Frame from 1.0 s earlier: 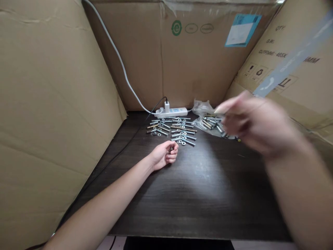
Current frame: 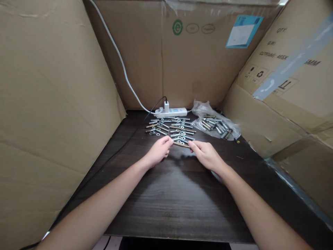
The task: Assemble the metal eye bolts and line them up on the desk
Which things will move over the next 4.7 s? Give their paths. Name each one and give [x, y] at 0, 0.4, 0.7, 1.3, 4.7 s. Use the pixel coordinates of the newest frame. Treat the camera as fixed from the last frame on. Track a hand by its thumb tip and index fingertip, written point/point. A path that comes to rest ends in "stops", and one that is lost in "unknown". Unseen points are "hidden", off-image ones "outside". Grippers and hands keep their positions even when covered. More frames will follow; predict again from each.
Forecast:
gold bolt: [184, 145] [191, 141] [195, 143] [188, 157] hidden
left hand: [175, 140]/[170, 146] [176, 146]/[173, 150] [178, 150]/[177, 150] [176, 149]/[176, 146] [174, 156]/[173, 157]
right hand: [189, 144]/[194, 154] [194, 142]/[195, 148] [191, 144]/[196, 147] [190, 159]/[198, 163] unknown

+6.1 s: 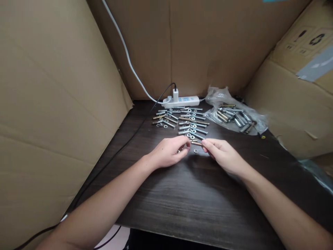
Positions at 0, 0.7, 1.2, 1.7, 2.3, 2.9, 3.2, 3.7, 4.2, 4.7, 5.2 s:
gold bolt: [198, 144] [196, 152] [200, 149] [209, 148] [203, 146] [207, 148] stops
small split washer: [196, 151] [196, 151] [196, 151] [196, 151] [196, 151] [196, 151] [195, 149] [195, 144] hidden hidden hidden
brass flat washer: hidden hidden hidden hidden [180, 151] [180, 151] [186, 149] [190, 145] stops
brass hex nut: hidden hidden hidden hidden [181, 146] [181, 146] [182, 146] [184, 143] [187, 141] stops
left hand: [188, 149]/[189, 149] [191, 152]/[184, 157] [187, 149]/[182, 154] [180, 152]/[185, 151] [181, 142]/[185, 141] [175, 149]/[179, 147] [184, 148]/[179, 148] [184, 147]/[188, 149] [183, 147]/[185, 151] stops
right hand: [202, 142]/[207, 154] [198, 152]/[196, 156] [201, 151]/[196, 150] [210, 148]/[210, 150] [202, 146]/[202, 147] [203, 148]/[201, 149] [198, 153]/[195, 152] [202, 146]/[198, 147] [242, 128]/[246, 132] [241, 129]/[248, 129] [264, 125]/[260, 122]

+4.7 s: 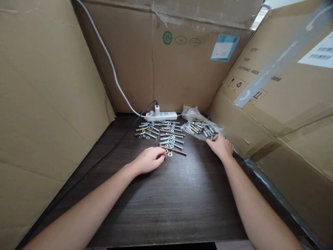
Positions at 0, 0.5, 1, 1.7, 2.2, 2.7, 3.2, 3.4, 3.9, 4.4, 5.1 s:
silver bolt: hidden hidden [170, 147] [173, 151] [174, 155] [176, 153] stops
silver metal sleeve: hidden hidden [171, 147] [174, 152] [176, 156] [177, 154] stops
left hand: [164, 157]/[166, 161] [164, 157]/[166, 160] [165, 151]/[166, 147] [168, 155]/[171, 151] [168, 153]/[164, 161] [169, 154]/[166, 163] [168, 156]/[170, 154] [169, 156]/[171, 153] [168, 154]/[168, 157] [170, 158]/[171, 156] [166, 155]/[172, 155]
right hand: [209, 140]/[214, 140] [222, 136]/[220, 134] [177, 145]/[169, 147] [172, 154]/[173, 160] [170, 157]/[173, 162] [171, 155]/[168, 153] [172, 156]/[170, 153] [172, 156]/[171, 154] stops

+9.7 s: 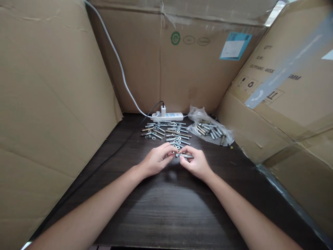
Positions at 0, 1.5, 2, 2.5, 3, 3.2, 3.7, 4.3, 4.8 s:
silver metal sleeve: [187, 156] [186, 156] [186, 156] [183, 155] [184, 155] [183, 156] [183, 156] [183, 155] [176, 153]
silver hex nut: [176, 155] [175, 156] [172, 154] hidden hidden hidden [170, 158] stops
silver flat washer: hidden hidden [176, 156] [173, 154] [172, 155] [171, 156] [171, 157] [169, 157] hidden
left hand: [174, 155]/[177, 156] [175, 159]/[176, 157] [172, 148]/[170, 157] [173, 152]/[173, 158] stops
right hand: [180, 158]/[180, 157] [179, 160]/[179, 158] [179, 159]/[178, 156] [177, 158]/[173, 153] [177, 157]/[173, 151] [176, 158]/[172, 152] [176, 158]/[172, 153] [176, 156]/[173, 154] [180, 155]/[178, 158]

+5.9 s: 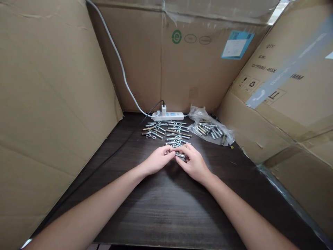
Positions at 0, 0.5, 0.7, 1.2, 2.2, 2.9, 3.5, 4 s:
silver bolt: [181, 156] [179, 154] [167, 149] [152, 138] [158, 141] stops
silver metal sleeve: [161, 145] [151, 139] [146, 139] [146, 137] hidden hidden hidden hidden
left hand: [177, 153]/[174, 157] [147, 137]/[146, 140] [143, 138]/[141, 140] [141, 140]/[141, 140] [150, 145]/[152, 148] [148, 142]/[154, 139] [145, 139]/[149, 139] [150, 141]/[155, 143]
right hand: [178, 157]/[174, 152] [177, 156]/[173, 152] [167, 152]/[163, 152] [154, 140]/[152, 140] [180, 155]/[178, 156] [179, 157]/[176, 159] stops

